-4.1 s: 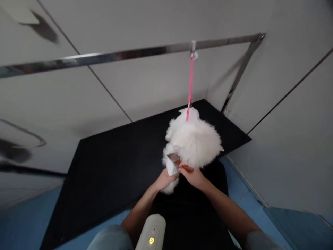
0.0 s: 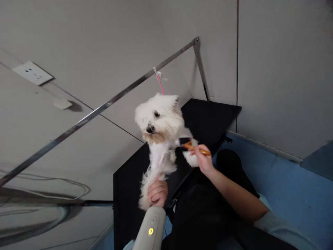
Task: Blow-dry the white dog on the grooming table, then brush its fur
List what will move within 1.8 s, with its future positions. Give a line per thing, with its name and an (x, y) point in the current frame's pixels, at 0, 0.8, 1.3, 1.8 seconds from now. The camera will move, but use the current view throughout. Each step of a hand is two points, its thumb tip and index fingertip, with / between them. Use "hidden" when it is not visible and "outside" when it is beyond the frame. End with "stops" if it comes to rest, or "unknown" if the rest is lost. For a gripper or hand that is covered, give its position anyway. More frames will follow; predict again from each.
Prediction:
wooden-handled slicker brush: (193, 147) (176, 165) (172, 158) (165, 155)
fluffy white dog: (164, 138) (155, 144) (144, 147) (135, 145)
left hand: (158, 180)/(153, 192) (166, 188)/(163, 197) (158, 193)/(149, 202) (151, 197)/(141, 207)
right hand: (191, 148)/(190, 151) (178, 165)/(179, 166) (169, 166)/(171, 165) (159, 161)/(163, 158)

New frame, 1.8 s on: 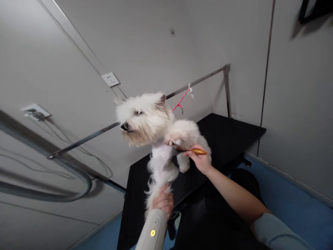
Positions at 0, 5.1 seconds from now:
wooden-handled slicker brush: (190, 151) (201, 143)
right hand: (186, 153)/(188, 154) (201, 147)/(200, 147)

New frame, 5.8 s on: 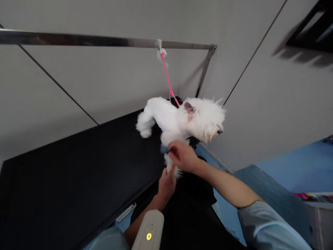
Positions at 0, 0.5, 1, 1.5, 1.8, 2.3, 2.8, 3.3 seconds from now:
wooden-handled slicker brush: (168, 149) (184, 146) (195, 141) (196, 140) (194, 138) (191, 137) (186, 145) (176, 143)
left hand: (170, 177)/(174, 165) (173, 174)/(178, 168) (177, 172)/(161, 158) (167, 166)/(163, 160) (165, 169)/(164, 169) (166, 163)/(165, 169) (163, 154)/(166, 168) (163, 158)/(163, 170)
right hand: (172, 148)/(172, 145) (181, 148)/(182, 146) (187, 148)/(187, 146) (188, 144)/(188, 142) (183, 141)/(184, 142) (183, 144)/(183, 143) (187, 147)/(187, 146) (177, 142)/(178, 141)

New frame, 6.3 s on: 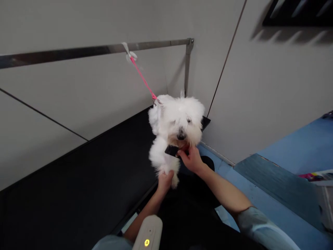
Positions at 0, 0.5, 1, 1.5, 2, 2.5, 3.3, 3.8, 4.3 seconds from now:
wooden-handled slicker brush: (178, 151) (179, 153) (174, 162) (172, 169) (175, 156) (171, 154) (165, 157) (161, 160) (161, 171)
fluffy white dog: hidden (173, 132) (175, 130) (176, 131) (176, 132) (164, 131) (155, 136) (158, 135) (161, 137)
right hand: (174, 155)/(175, 154) (175, 158)/(176, 155) (178, 156)/(179, 154) (178, 155)/(178, 154) (179, 150)/(180, 148) (178, 146)/(179, 145) (167, 153)/(169, 153) (164, 156)/(166, 156) (164, 164)/(166, 167)

